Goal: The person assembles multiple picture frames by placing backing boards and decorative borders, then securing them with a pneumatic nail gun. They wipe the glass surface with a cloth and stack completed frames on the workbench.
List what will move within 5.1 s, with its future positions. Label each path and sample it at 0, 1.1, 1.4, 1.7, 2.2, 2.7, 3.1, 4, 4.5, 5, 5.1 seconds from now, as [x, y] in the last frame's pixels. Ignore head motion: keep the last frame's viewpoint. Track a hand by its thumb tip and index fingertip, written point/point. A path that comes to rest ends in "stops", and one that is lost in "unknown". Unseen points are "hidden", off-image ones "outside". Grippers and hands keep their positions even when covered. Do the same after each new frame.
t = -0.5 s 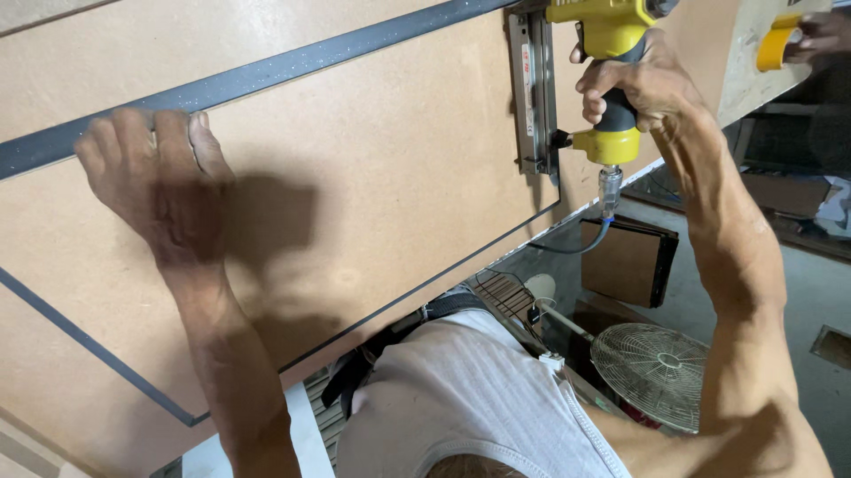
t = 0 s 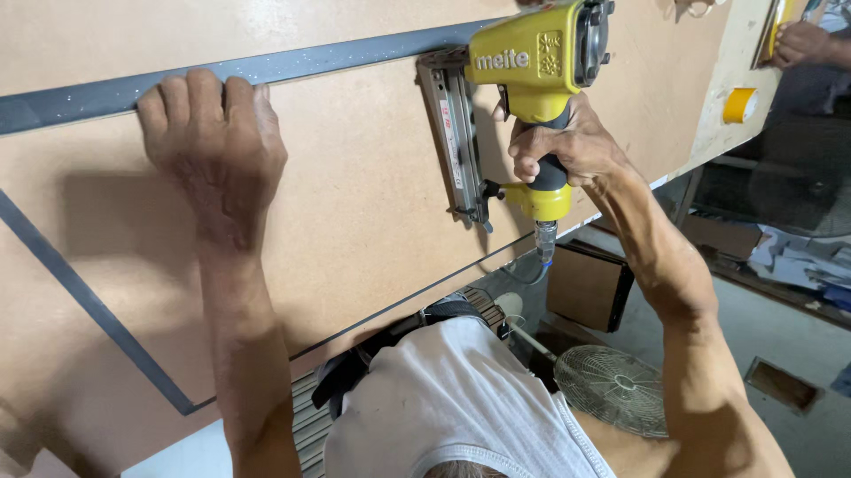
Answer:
yellow pneumatic nail gun: [525, 106] [216, 150] [171, 148] [173, 151] [77, 275] [56, 308] [199, 377] [195, 403] [360, 349] [417, 328] [446, 311]
left hand: [232, 106]/[238, 117] [225, 145]/[115, 71] [246, 140]/[145, 67] [244, 136]/[114, 60] [215, 236]/[126, 201] [211, 241]/[132, 211] [245, 315]/[185, 307] [230, 301]/[180, 294] [252, 309]/[235, 310] [271, 302]/[235, 301] [310, 290]/[272, 272]
right hand: [526, 155]/[505, 117] [342, 177]/[309, 129] [322, 173]/[287, 123] [323, 180]/[290, 129] [271, 243]/[227, 200] [254, 257]/[216, 219] [330, 327]/[284, 298] [320, 340]/[278, 311] [412, 344]/[404, 329] [460, 330]/[451, 315] [477, 319]/[471, 306]

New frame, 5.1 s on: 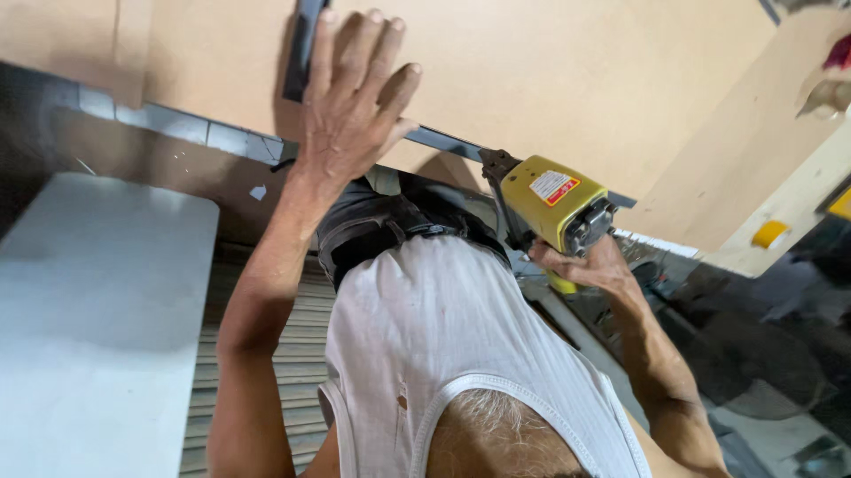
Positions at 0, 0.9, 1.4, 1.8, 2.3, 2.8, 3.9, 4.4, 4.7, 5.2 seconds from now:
yellow pneumatic nail gun: [552, 212] [582, 247] [612, 257] [615, 259] [652, 198] [659, 171] stops
black-edged picture frame with brown backing board: [519, 46] [519, 46] [519, 46] [519, 46] [519, 46] [570, 98] hidden hidden hidden hidden
left hand: [418, 128]/[420, 72] [481, 173]/[519, 135] [545, 201]/[586, 171] [535, 207]/[571, 173] outside outside [710, 18]/outside [486, 134]/[485, 114] [467, 138]/[467, 120] outside
right hand: [540, 257]/[540, 243] [564, 283]/[568, 253] [593, 284]/[601, 254] [599, 288]/[605, 257] [660, 177]/[682, 168] [690, 208]/[688, 196] unknown

